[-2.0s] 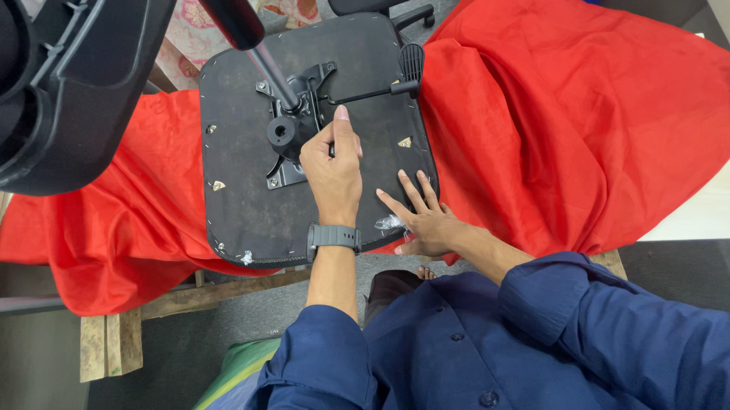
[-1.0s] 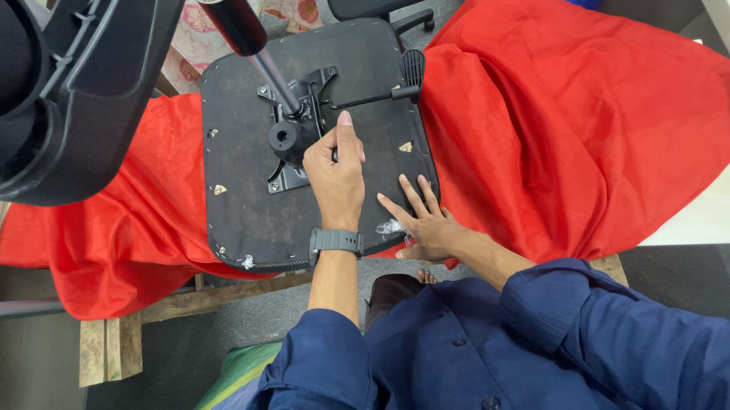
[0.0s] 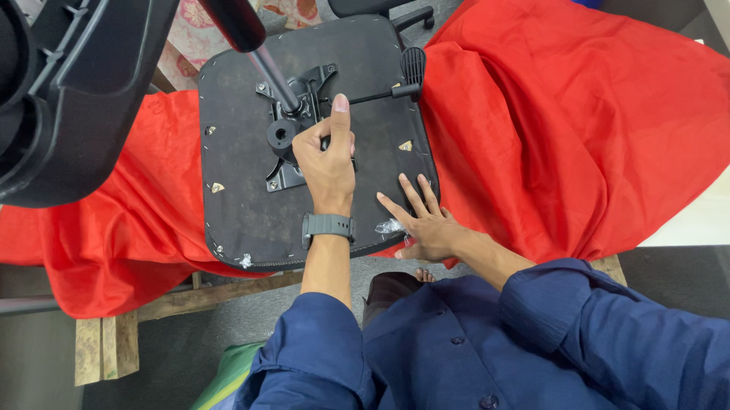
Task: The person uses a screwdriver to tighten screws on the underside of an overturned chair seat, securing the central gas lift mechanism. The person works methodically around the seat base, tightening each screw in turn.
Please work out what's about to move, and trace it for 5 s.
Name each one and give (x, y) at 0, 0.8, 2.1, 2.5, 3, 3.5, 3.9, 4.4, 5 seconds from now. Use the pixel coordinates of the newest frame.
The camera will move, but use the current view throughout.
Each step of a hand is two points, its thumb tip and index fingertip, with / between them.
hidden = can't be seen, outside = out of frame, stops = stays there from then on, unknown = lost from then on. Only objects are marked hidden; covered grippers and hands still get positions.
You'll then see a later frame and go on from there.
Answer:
black-handled screwdriver: (326, 143) (332, 156) (353, 168) (360, 151) (318, 135) (322, 135) (323, 125) (327, 128) (322, 134)
left hand: (340, 100)/(348, 154) (349, 116)/(355, 166) (373, 132)/(369, 176) (400, 132)/(373, 142) (331, 101)/(338, 132) (333, 101)/(342, 137) (335, 98)/(338, 114) (341, 100)/(337, 120) (337, 104)/(329, 120)
right hand: (398, 260)/(380, 198) (398, 261)/(380, 199) (398, 263)/(381, 199) (399, 262)/(381, 199) (399, 262)/(379, 200) (403, 262)/(377, 193) (402, 261)/(373, 190) (415, 204)/(453, 178) (408, 209)/(432, 218)

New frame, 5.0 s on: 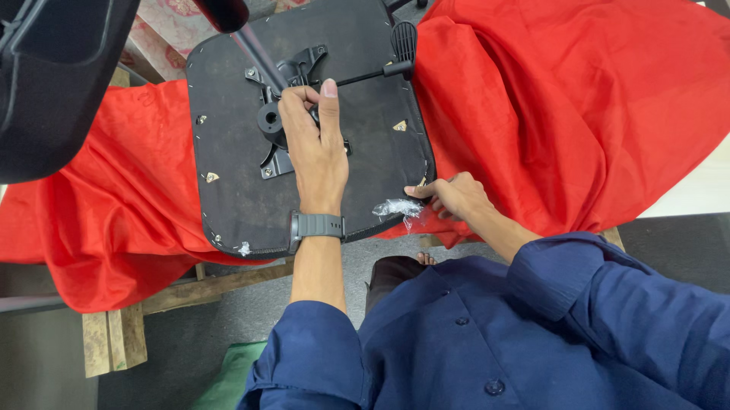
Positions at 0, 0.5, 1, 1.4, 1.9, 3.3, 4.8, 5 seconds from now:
black-handled screwdriver: (316, 116) (326, 124) (306, 107) (310, 106) (307, 105) (308, 107) (340, 106) (323, 114)
left hand: (329, 83)/(323, 102) (301, 80)/(318, 96) (314, 76)/(326, 106) (321, 77)/(331, 104) (318, 78)/(328, 105) (316, 89)/(325, 97) (328, 85)/(347, 91) (337, 94)/(339, 99)
right hand: (408, 193)/(432, 203) (411, 193)/(434, 209) (414, 201)/(446, 223) (410, 207)/(449, 209) (417, 163)/(430, 151) (401, 194)/(428, 193) (400, 197)/(424, 198) (400, 195)/(429, 189)

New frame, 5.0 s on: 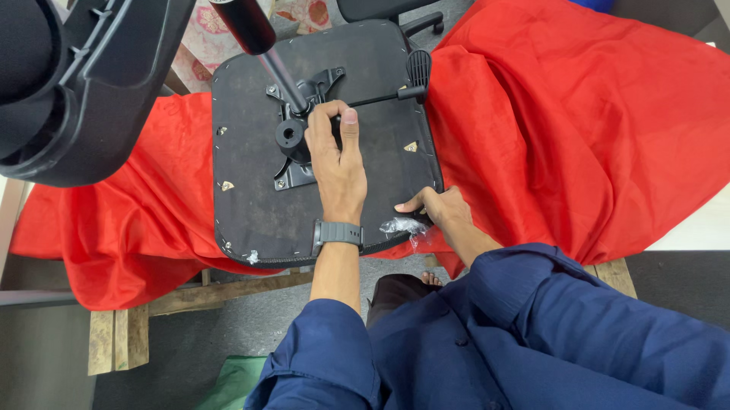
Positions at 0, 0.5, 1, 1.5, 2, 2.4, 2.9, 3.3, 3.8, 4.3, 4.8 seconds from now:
black-handled screwdriver: (336, 130) (332, 133) (333, 127) (337, 133) (335, 135) (334, 138) (347, 137) (356, 133) (349, 130) (350, 129) (361, 120)
left hand: (351, 112)/(352, 116) (348, 109)/(347, 90) (334, 114)/(345, 102) (359, 116)/(347, 109) (353, 122)/(345, 116) (350, 123)/(341, 119) (379, 118)/(362, 113) (386, 116)/(371, 110) (376, 115)/(362, 105) (376, 116)/(365, 107) (384, 105)/(381, 103)
right hand: (405, 210)/(434, 206) (405, 212)/(431, 212) (405, 213)/(434, 206) (404, 211)/(435, 207) (404, 213)/(436, 208) (406, 211)/(436, 208) (404, 213)/(438, 207) (407, 215)/(432, 213) (410, 214)/(430, 217) stops

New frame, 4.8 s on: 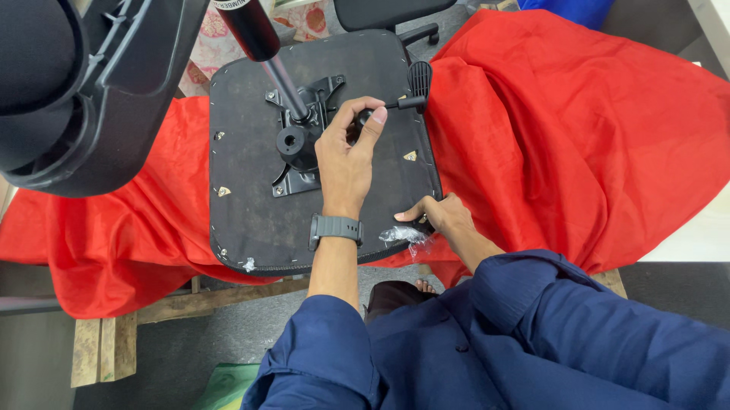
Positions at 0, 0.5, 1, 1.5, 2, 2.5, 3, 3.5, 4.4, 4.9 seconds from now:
black-handled screwdriver: (359, 125) (330, 121) (352, 153) (319, 142) (326, 156) (321, 159) (325, 141) (329, 154) (332, 150) (341, 157)
left hand: (383, 111)/(379, 109) (338, 104)/(353, 118) (371, 123)/(373, 159) (334, 109)/(343, 135) (337, 122)/(349, 164) (330, 122)/(347, 164) (348, 108)/(335, 137) (347, 124)/(352, 155) (364, 123)/(334, 139) (355, 134)/(353, 148)
right hand: (407, 220)/(422, 224) (405, 219)/(427, 222) (405, 222)/(436, 212) (401, 218)/(423, 220) (403, 219)/(423, 223) (403, 219)/(426, 215) (404, 218)/(437, 209) (404, 219)/(426, 218) (401, 217)/(430, 211) (400, 219)/(434, 207)

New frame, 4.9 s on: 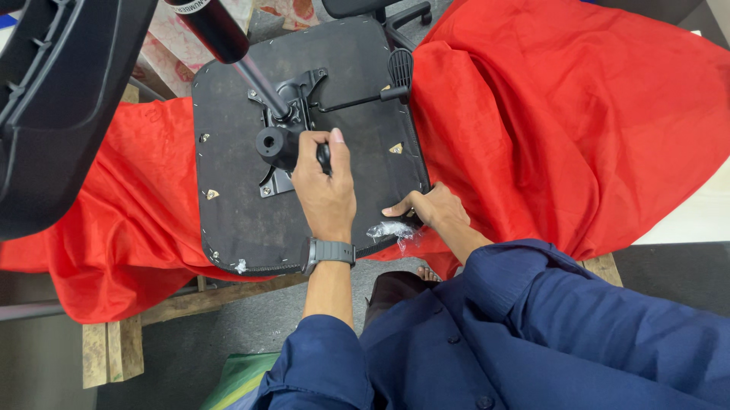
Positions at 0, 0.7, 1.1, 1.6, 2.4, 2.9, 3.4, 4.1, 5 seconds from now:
black-handled screwdriver: (324, 158) (322, 162) (329, 163) (321, 149) (308, 147) (303, 154) (300, 157) (349, 130) (341, 123)
left hand: (336, 134)/(336, 148) (335, 130)/(343, 163) (346, 134)/(349, 167) (339, 111)/(333, 133) (324, 121)/(332, 150) (317, 129)/(328, 156) (315, 136)/(325, 160) (367, 107)/(348, 119) (365, 104)/(351, 121)

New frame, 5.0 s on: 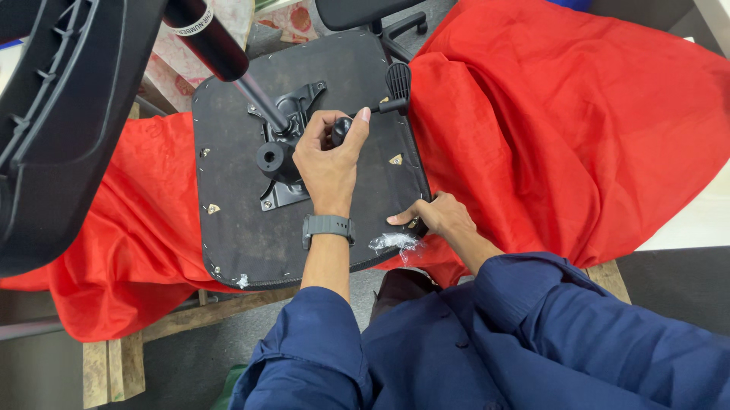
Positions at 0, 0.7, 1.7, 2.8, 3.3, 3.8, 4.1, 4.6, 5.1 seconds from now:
black-handled screwdriver: (340, 132) (341, 136) (328, 144) (294, 148) (294, 151) (295, 152) (296, 151) (294, 176) (334, 164)
left hand: (364, 113)/(350, 129) (365, 117)/(362, 128) (352, 125)/(351, 138) (303, 123)/(316, 149) (305, 127)/(318, 151) (305, 127)/(319, 152) (304, 127)/(319, 152) (273, 152)/(296, 169) (306, 111)/(330, 146)
right hand: (400, 223)/(431, 210) (398, 221)/(430, 211) (399, 220)/(431, 211) (401, 218)/(431, 215) (403, 219)/(430, 212) (403, 218)/(431, 214) (403, 219)/(425, 223) (402, 220)/(435, 217) (400, 202)/(438, 168)

